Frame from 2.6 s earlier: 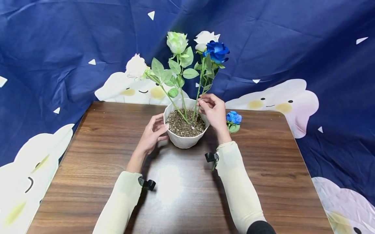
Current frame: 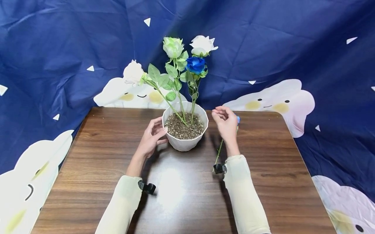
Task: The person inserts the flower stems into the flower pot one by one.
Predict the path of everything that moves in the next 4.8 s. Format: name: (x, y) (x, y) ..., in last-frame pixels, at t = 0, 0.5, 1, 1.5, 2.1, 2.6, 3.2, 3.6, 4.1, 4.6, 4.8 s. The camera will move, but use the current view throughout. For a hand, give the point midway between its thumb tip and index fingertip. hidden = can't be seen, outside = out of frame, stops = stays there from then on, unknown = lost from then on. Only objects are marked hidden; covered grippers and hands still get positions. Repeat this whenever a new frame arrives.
lighter blue rose: (222, 141) (222, 141) (222, 141) (223, 138) (227, 136) (240, 126) (243, 119) (243, 112) (243, 107) (238, 100) (233, 99)
right hand: (219, 111) (233, 125) (230, 139) (223, 143) (226, 140) (234, 132) (238, 123) (239, 116) (239, 110) (231, 105) (226, 104)

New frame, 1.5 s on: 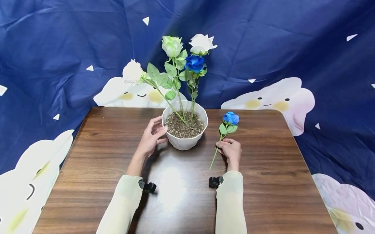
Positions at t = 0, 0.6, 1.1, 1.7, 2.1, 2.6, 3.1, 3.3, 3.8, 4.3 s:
lighter blue rose: (221, 136) (226, 134) (238, 125) (242, 118) (243, 111) (243, 106) (237, 99) (232, 97) (218, 96) (203, 97)
right hand: (223, 142) (226, 139) (234, 130) (238, 122) (239, 115) (239, 109) (231, 104) (226, 103) (212, 103) (200, 106)

